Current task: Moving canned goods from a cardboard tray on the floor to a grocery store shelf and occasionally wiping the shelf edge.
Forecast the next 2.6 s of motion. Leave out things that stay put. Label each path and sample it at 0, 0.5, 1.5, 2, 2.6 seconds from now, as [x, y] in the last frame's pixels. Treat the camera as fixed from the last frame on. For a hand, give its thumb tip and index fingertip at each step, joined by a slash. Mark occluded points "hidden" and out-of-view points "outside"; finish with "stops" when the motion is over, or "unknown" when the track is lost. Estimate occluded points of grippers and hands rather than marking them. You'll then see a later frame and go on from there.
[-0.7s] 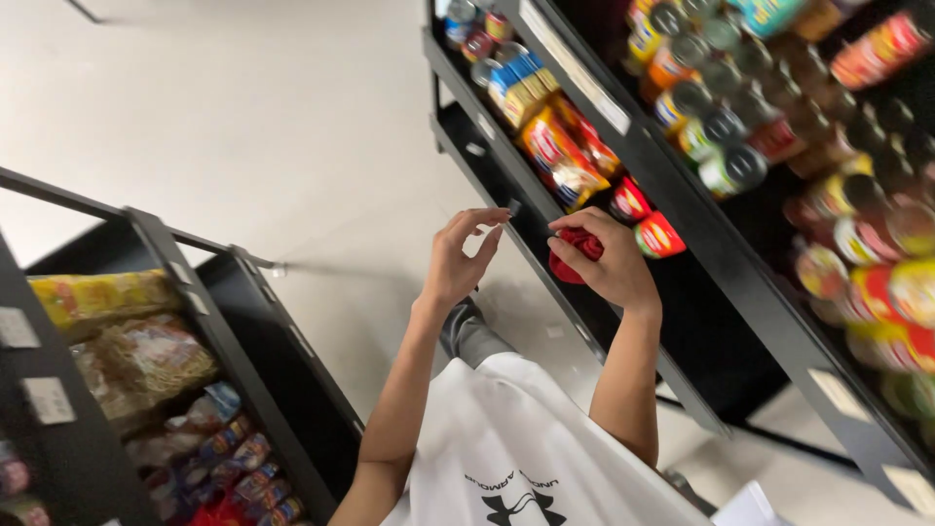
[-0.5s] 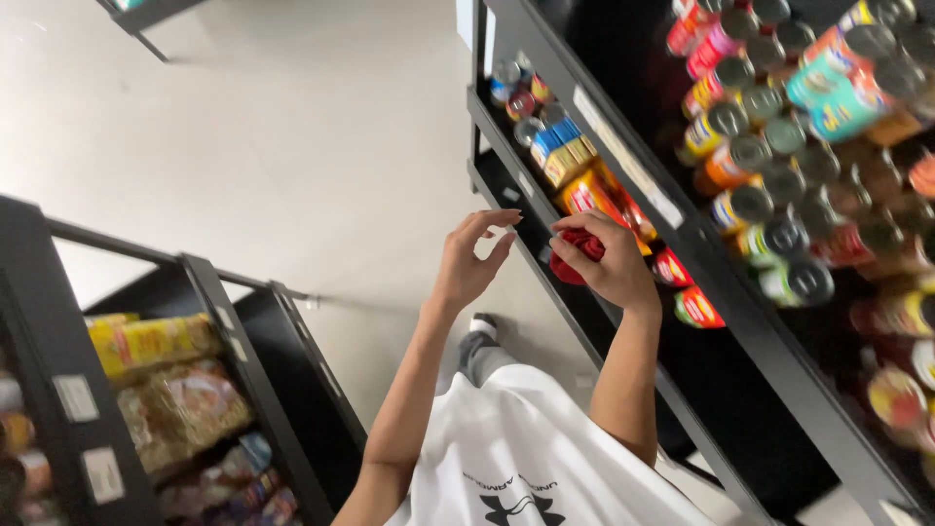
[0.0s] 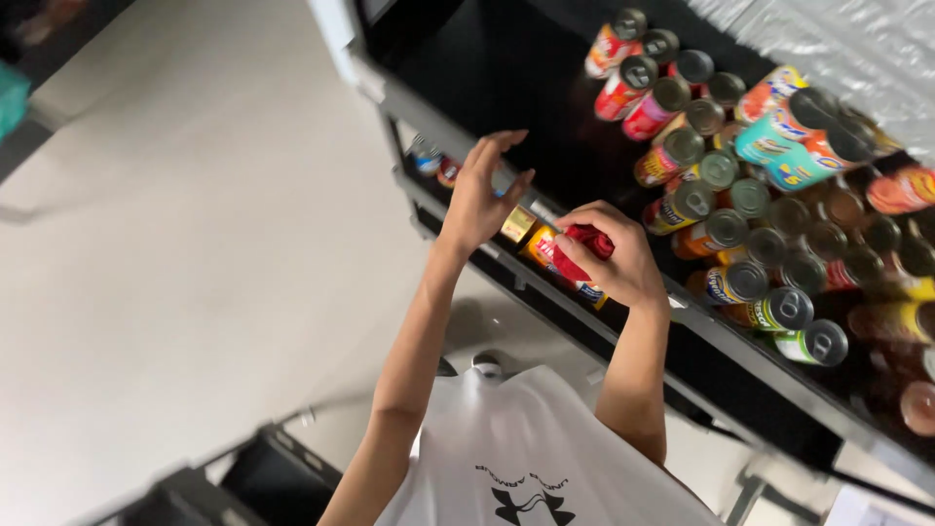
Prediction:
red cloth: [581, 251] [587, 241] [604, 279] outside outside
small orange-red can: [615, 42] [607, 68] [593, 110] [746, 426] outside
left hand: [529, 176]/[522, 133] [603, 103]/[614, 74] [591, 135]/[604, 93] [742, 389]/[769, 372] outside
right hand: [561, 241]/[563, 225] [574, 221]/[589, 209] [593, 258]/[610, 250] outside outside

